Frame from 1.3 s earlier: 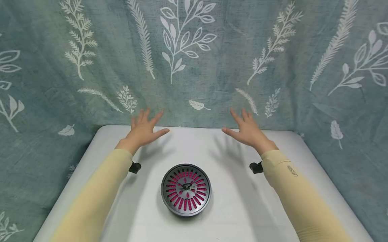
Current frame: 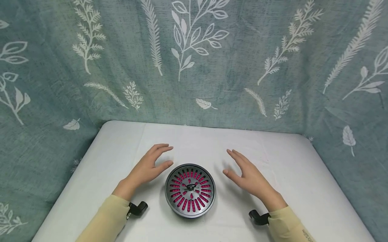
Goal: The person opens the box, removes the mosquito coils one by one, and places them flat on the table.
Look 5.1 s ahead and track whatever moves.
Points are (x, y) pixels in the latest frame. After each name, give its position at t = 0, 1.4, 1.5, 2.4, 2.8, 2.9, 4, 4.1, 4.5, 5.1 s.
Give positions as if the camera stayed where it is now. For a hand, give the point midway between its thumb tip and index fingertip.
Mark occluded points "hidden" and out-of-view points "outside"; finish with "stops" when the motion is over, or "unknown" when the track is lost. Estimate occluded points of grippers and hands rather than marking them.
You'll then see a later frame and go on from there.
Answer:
black slotted round lid: (190, 190) (190, 190) (190, 190) (190, 188) (177, 172) (169, 168) (125, 168) (122, 170) (119, 171) (119, 171)
left hand: (178, 154) (199, 179) (199, 181) (195, 180) (181, 166) (175, 162) (132, 162) (129, 163) stops
right hand: (229, 159) (215, 190) stops

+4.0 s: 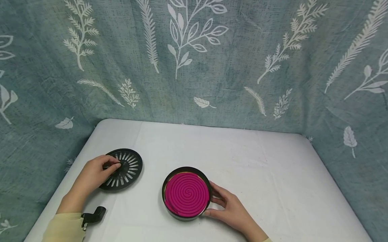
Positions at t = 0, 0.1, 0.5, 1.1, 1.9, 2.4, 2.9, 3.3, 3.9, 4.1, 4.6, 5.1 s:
black slotted round lid: (120, 169) (117, 170) (114, 172) stops
left hand: (127, 163) (125, 163) (121, 164) (122, 162) (137, 163) (157, 173) (168, 182) (172, 186) stops
right hand: (210, 193) (210, 192) (210, 192) (211, 192) (211, 193) (210, 192) (212, 192) (211, 192) (209, 193) (208, 193) (210, 190) (211, 175)

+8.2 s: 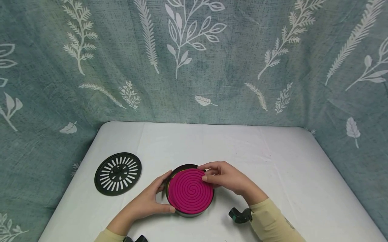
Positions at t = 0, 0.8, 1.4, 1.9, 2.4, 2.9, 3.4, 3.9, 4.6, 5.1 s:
magenta mosquito coil: (191, 191) (191, 190) (195, 177) (201, 164) (208, 153) (214, 145) (216, 141) stops
right hand: (204, 172) (205, 171) (210, 162) (217, 152) (225, 145) (230, 139) (231, 136) stops

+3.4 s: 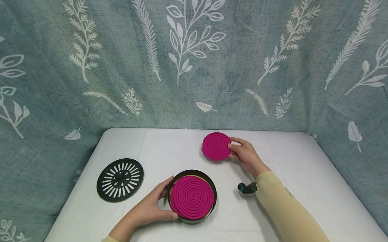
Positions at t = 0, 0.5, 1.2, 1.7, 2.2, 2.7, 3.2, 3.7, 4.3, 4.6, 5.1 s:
right hand: (233, 140) (233, 138) (232, 139) (233, 139) (236, 140) (237, 139) (238, 139) (237, 141) (226, 153) (222, 159) (215, 165)

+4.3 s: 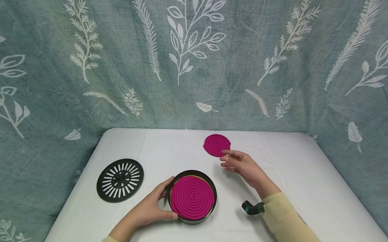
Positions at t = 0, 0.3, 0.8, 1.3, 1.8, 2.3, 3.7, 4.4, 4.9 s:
right hand: (226, 153) (222, 159) (215, 166) (211, 169) (205, 176) (203, 178) (204, 175) (205, 178) (207, 180)

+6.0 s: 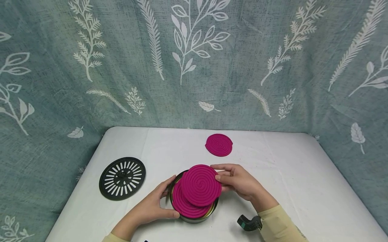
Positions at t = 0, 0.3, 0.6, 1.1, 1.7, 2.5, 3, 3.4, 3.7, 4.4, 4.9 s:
magenta mosquito coil: (201, 185) (205, 179) (210, 173) (219, 164) (227, 159) (240, 149) (247, 146) stops
right hand: (217, 171) (222, 166) (227, 162) (236, 157) (244, 154) (257, 146) (262, 144) (264, 144) stops

